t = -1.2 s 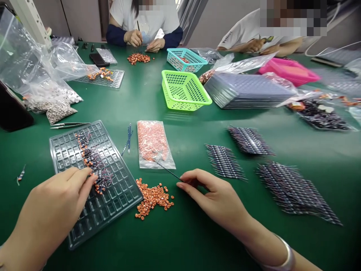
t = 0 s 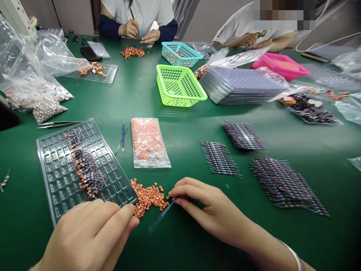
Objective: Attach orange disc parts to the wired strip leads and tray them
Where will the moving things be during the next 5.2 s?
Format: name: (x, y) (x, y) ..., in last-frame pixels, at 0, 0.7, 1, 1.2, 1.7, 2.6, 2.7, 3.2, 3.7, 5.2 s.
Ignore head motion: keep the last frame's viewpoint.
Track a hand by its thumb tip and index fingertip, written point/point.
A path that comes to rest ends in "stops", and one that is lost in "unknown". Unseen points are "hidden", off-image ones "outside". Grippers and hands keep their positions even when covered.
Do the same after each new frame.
thin dark blue strip: (163, 215) (158, 192) (158, 192) (159, 195) (157, 192) (159, 193) (159, 194) (159, 194) (155, 186) (156, 200)
left hand: (126, 221)/(133, 209) (111, 209)/(121, 201) (109, 211)/(121, 202) (109, 212)/(120, 201) (111, 211)/(119, 199) (112, 211)/(119, 201) (111, 212)/(118, 202) (111, 211)/(118, 201) (111, 211)/(121, 200) (118, 215)/(125, 201)
right hand: (180, 195)/(171, 201) (175, 187)/(170, 195) (177, 190)/(173, 200) (177, 193)/(174, 203) (177, 192)/(173, 200) (176, 192)/(172, 200) (177, 192)/(173, 200) (178, 192)/(173, 200) (176, 193)/(174, 201) (176, 196)/(173, 206)

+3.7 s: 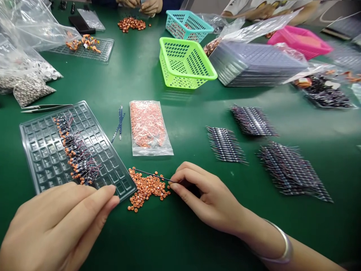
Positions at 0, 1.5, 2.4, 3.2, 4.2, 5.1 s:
thin dark blue strip: (153, 175) (154, 189) (170, 196) (163, 196) (171, 185) (171, 167)
small wired lead with orange disc: hidden hidden hidden hidden (188, 226) (193, 232)
left hand: (103, 205)/(114, 192) (111, 209)/(119, 194) (136, 194)/(142, 196) (134, 198)/(137, 205) (179, 229)/(177, 234) (184, 236)/(162, 225)
right hand: (176, 181)/(174, 190) (176, 185)/(172, 196) (180, 192)/(173, 194) (178, 189)/(169, 195) (207, 230)/(201, 221) unknown

